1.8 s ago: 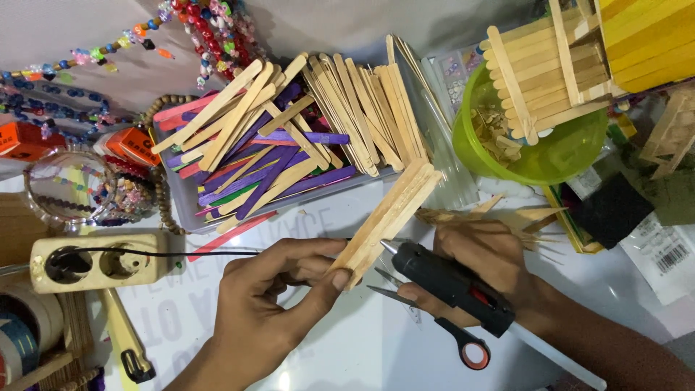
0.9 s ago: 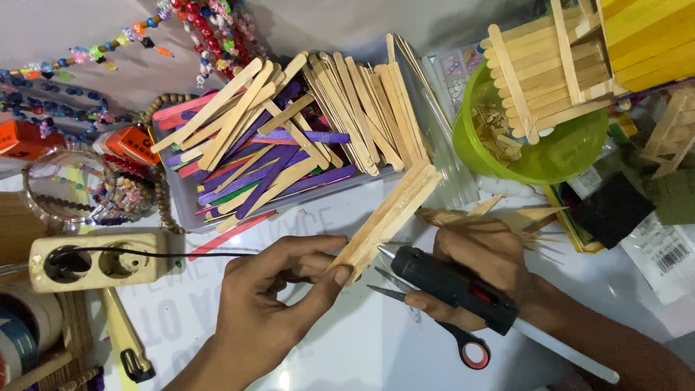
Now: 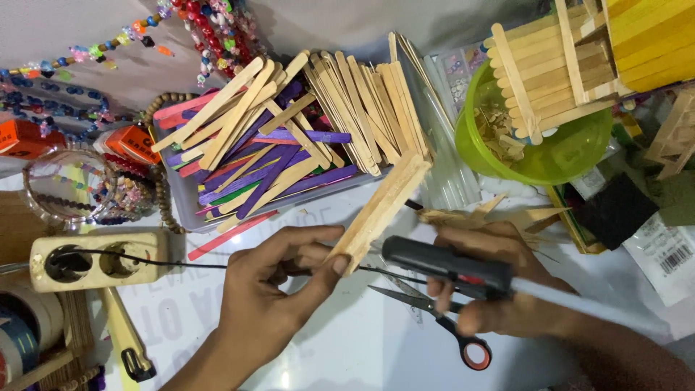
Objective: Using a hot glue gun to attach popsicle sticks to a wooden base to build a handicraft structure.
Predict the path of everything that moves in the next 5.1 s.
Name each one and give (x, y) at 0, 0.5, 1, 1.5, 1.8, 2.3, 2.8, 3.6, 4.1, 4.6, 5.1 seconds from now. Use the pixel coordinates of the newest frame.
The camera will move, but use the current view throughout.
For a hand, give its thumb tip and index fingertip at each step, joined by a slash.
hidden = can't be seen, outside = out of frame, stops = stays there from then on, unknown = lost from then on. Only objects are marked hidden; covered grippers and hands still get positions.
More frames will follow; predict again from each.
black hot glue gun: (446, 266) (493, 260) (487, 224) (483, 236) (474, 231) (472, 236) (467, 245) (495, 236) (474, 254) (452, 262) (453, 261)
right hand: (453, 316)/(437, 288) (513, 306)/(501, 239) (640, 239)/(528, 176) (621, 238)/(530, 206) (580, 242)/(518, 230) (624, 232)/(506, 215) (569, 244)/(515, 233) (476, 269)/(514, 186) (437, 270)/(440, 261) (433, 282)/(429, 226) (437, 281)/(434, 226)

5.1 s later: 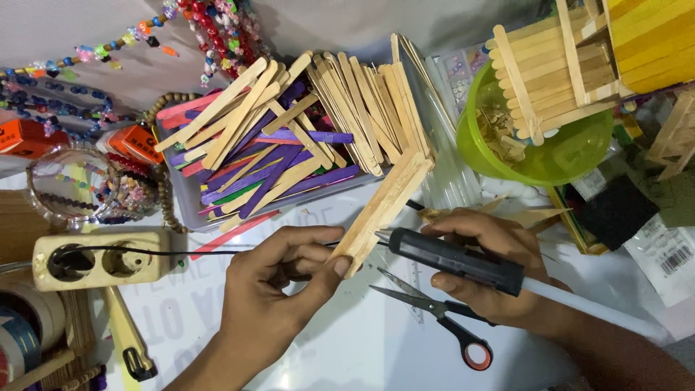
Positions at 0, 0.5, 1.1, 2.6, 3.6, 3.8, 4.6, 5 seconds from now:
black hot glue gun: (455, 261) (459, 260) (458, 259) (490, 241) (437, 274) (431, 280) (433, 278) (450, 259)
right hand: (438, 281)/(435, 225) (440, 280)/(438, 225) (439, 281)/(440, 224) (464, 261)/(471, 208) (425, 284)/(428, 232) (421, 291)/(422, 240) (424, 275)/(426, 239) (432, 262)/(446, 222)

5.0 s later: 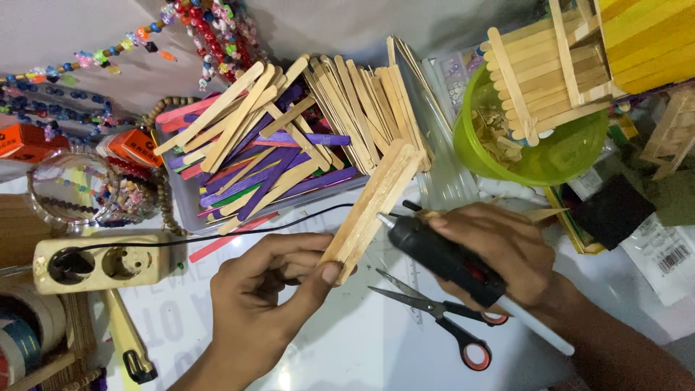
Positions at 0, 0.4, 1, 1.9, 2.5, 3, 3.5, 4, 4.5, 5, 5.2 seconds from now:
black hot glue gun: (446, 260) (441, 263) (428, 276) (448, 259) (450, 267) (423, 293) (426, 287) (459, 249) (462, 248) (464, 249) (458, 255)
right hand: (430, 263)/(442, 223) (429, 271)/(436, 227) (422, 272)/(418, 239) (435, 270)/(442, 222) (435, 264)/(445, 229) (423, 278)/(412, 251) (426, 278)/(417, 248) (436, 253)/(457, 215) (453, 261)/(447, 220) (446, 253)/(455, 212) (443, 259)/(454, 227)

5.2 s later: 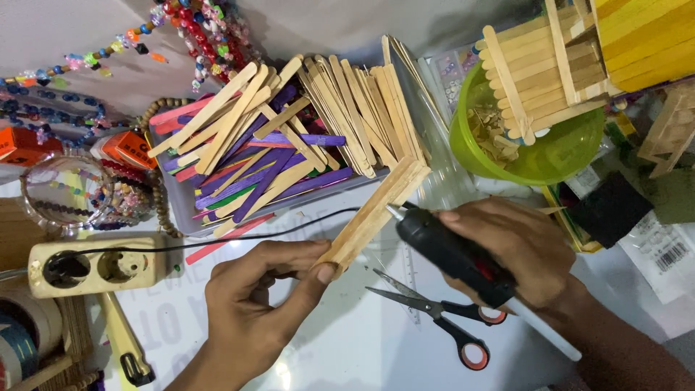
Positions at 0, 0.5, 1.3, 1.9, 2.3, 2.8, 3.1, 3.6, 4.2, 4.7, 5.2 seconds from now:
black hot glue gun: (454, 255) (454, 255) (457, 257) (465, 257) (458, 260) (464, 256) (464, 255) (442, 277) (472, 254) (465, 260) (468, 252)
right hand: (439, 260)/(450, 228) (435, 252)/(452, 217) (442, 263)/(455, 229) (445, 249)/(459, 213) (444, 252)/(457, 212) (446, 265)/(447, 226) (453, 260)/(456, 249) (433, 266)/(441, 236) (453, 267)/(469, 211) (442, 260)/(467, 217) (450, 267)/(464, 211)

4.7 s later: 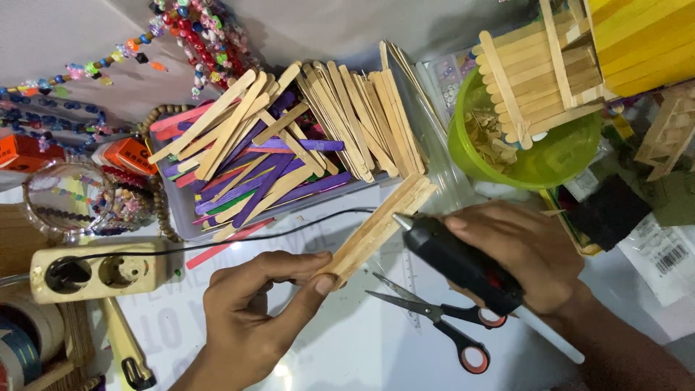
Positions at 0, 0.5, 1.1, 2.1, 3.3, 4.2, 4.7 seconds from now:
black hot glue gun: (463, 264) (466, 256) (466, 261) (459, 269) (484, 243) (462, 260) (467, 257)
right hand: (440, 264)/(464, 221) (448, 271)/(461, 215) (447, 273)/(460, 219) (461, 278)/(460, 224) (468, 228)/(452, 225) (459, 256)/(457, 229) (454, 256)/(466, 216)

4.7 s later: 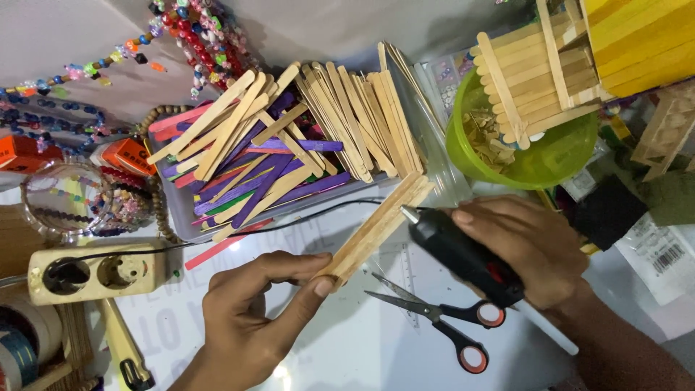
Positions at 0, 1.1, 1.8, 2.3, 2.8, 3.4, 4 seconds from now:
black hot glue gun: (466, 256) (456, 268) (442, 282) (456, 264) (468, 258) (474, 254) (457, 267)
right hand: (452, 255)/(464, 215) (449, 266)/(452, 228) (433, 267)/(441, 239) (445, 261)/(452, 228) (448, 262)/(463, 218) (468, 238)/(457, 211) (455, 269)/(451, 223)

